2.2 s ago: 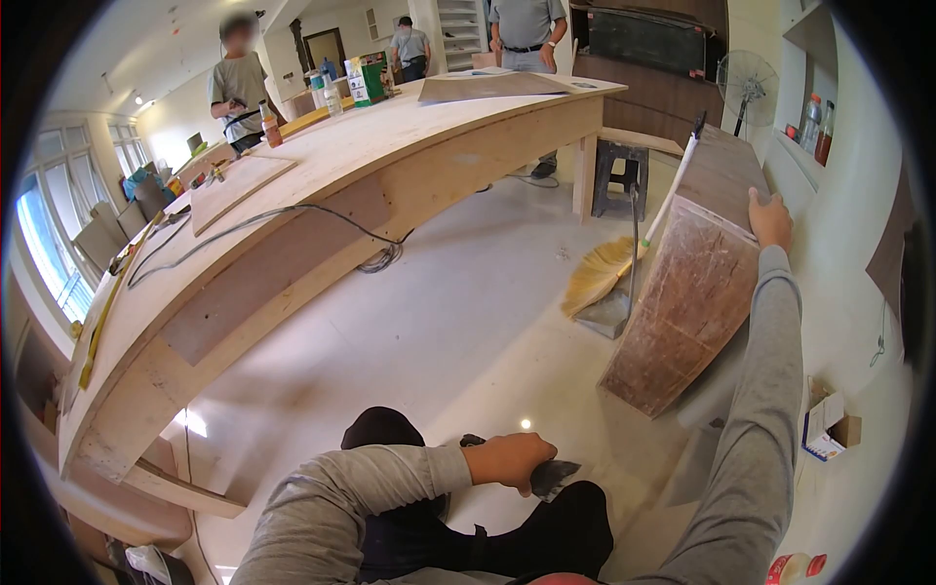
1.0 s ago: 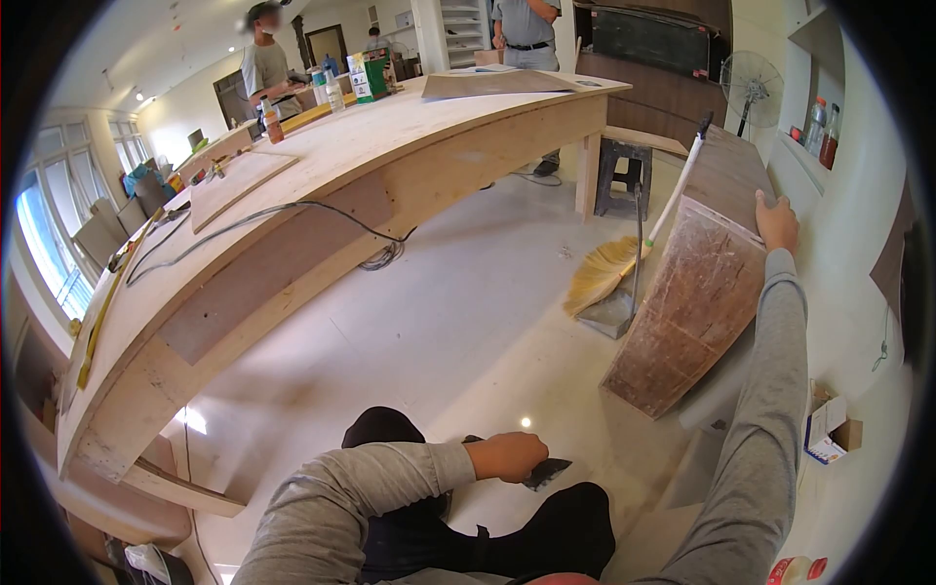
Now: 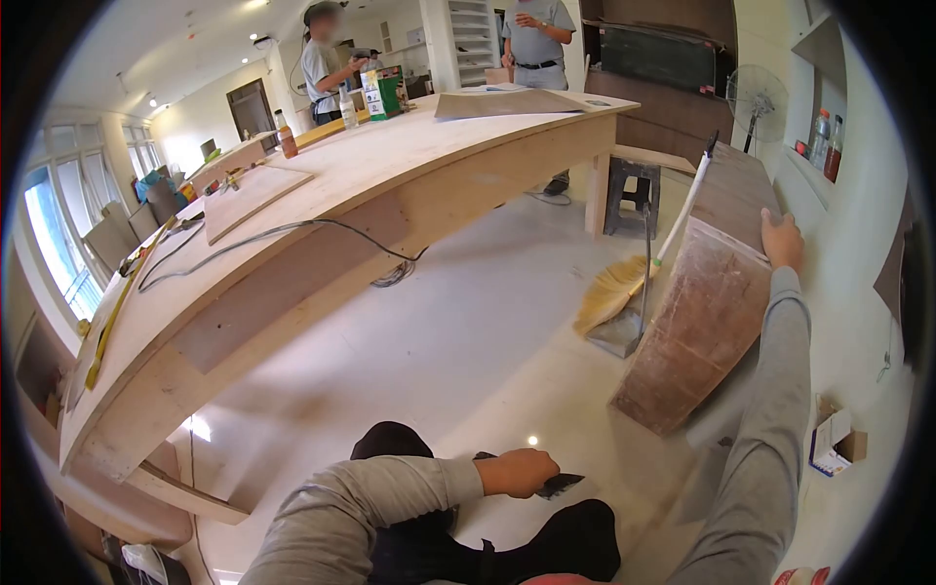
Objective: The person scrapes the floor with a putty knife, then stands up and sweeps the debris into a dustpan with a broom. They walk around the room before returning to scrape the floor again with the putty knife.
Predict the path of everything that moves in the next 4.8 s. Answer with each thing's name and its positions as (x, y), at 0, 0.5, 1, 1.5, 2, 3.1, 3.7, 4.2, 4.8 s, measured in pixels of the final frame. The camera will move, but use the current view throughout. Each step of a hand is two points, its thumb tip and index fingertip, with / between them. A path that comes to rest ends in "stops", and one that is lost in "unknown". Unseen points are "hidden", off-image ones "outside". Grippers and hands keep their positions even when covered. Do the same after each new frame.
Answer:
left hand: (539, 489)/(543, 482) (528, 484)/(545, 478) (541, 491)/(547, 474) (531, 486)/(547, 469) (525, 490)/(542, 466) (534, 474)/(543, 467) (541, 469)/(544, 469) (553, 461)/(546, 460) (543, 461)/(549, 462)

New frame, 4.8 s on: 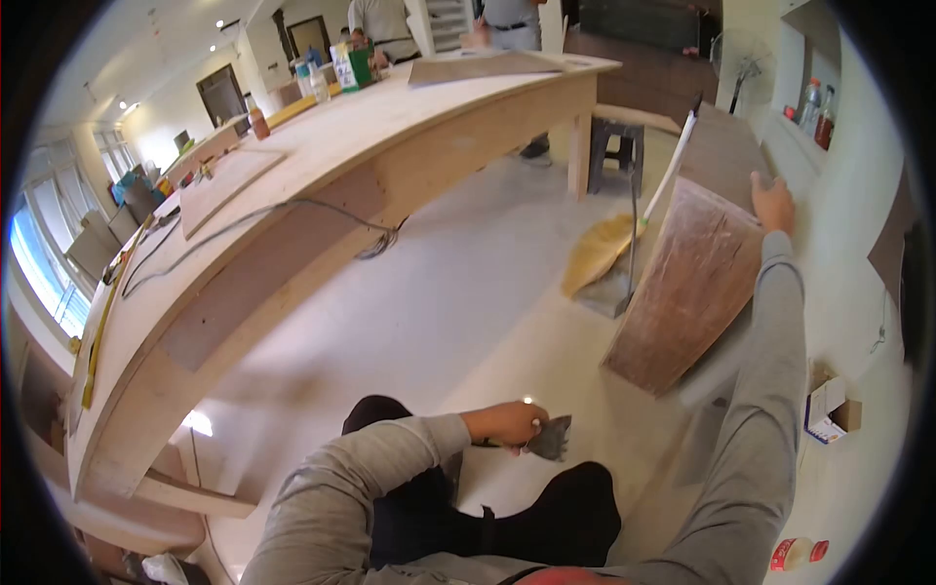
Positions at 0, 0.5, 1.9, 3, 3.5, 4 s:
putty knife with black and yellow handle: (534, 434) (537, 434) (577, 408) (566, 371) (599, 394) (597, 414)
left hand: (539, 429)/(544, 430) (554, 419)/(538, 436) (589, 392)/(576, 407) (564, 354)/(567, 364) (577, 403)/(585, 413) (598, 407)/(598, 414)
right hand: (756, 175)/(778, 182) (760, 177)/(778, 184) (761, 176)/(783, 184) (588, 361)/(602, 357) (603, 387)/(606, 390) (605, 404)/(607, 409)

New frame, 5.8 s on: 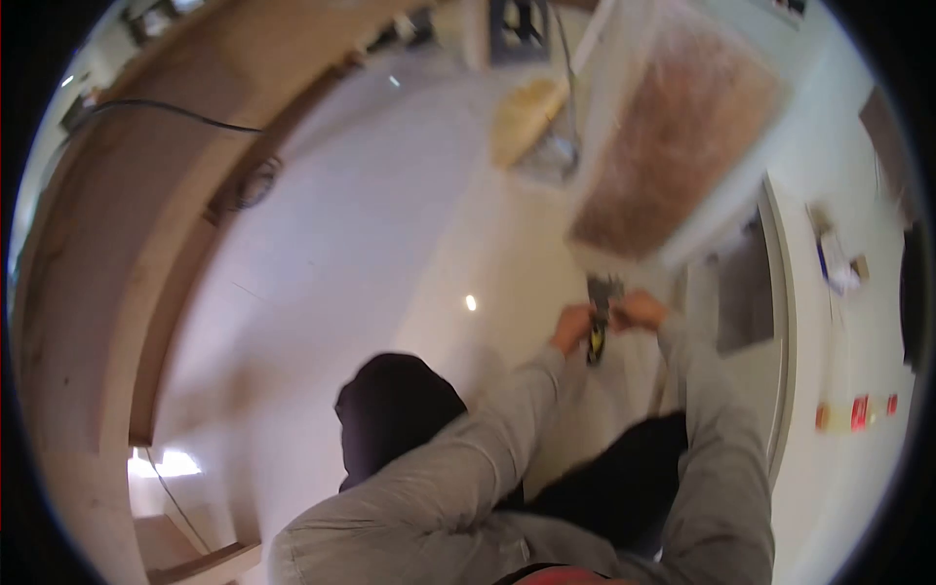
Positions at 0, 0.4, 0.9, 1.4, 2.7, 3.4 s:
putty knife with black and yellow handle: (600, 313) (575, 340) (580, 375) (599, 360) (606, 361) (604, 366)
left hand: (597, 316)/(596, 318) (586, 330)/(582, 338) (586, 362)/(584, 368) (598, 346)/(600, 351) (601, 333)/(602, 348) (612, 360)/(615, 373)
right hand: (608, 304)/(615, 317) (641, 328)/(642, 336) (637, 330)/(643, 335) (604, 347)/(605, 364) (612, 335)/(602, 348) (604, 349)/(605, 351)

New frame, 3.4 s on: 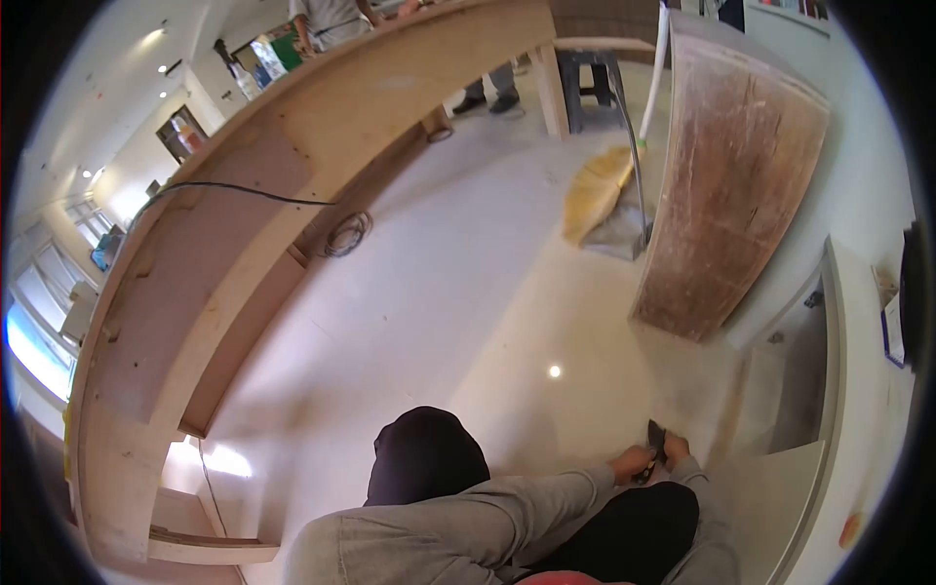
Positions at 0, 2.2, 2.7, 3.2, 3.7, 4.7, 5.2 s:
putty knife with black and yellow handle: (652, 450) (662, 432) (662, 434) (660, 445) (672, 435) (695, 413) (688, 410)
left hand: (656, 447)/(657, 460) (677, 466)/(682, 466) (683, 289)/(660, 275) unknown
right hand: (659, 433)/(661, 434) (660, 437)/(664, 434) (661, 441)/(665, 437) (656, 446)/(660, 447) (657, 450)/(664, 453) (696, 419)/(700, 422) unknown

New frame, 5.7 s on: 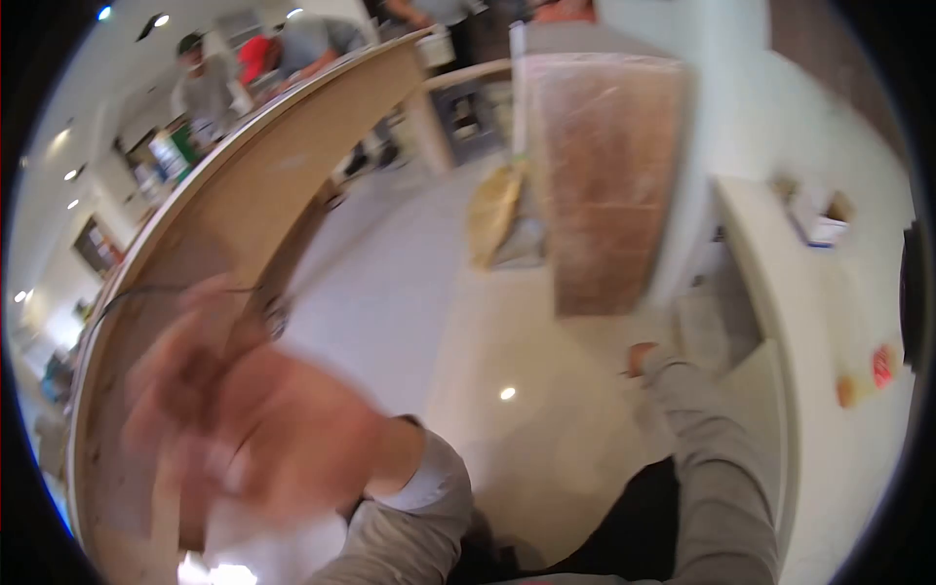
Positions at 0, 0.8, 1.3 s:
putty knife with black and yellow handle: (630, 371) (620, 419) (622, 412)
left hand: (181, 478)/(149, 400) (615, 400)/(633, 401) (610, 398)/(621, 399)
right hand: (631, 389)/(639, 383) (616, 422)/(621, 419) (614, 413)/(618, 407)

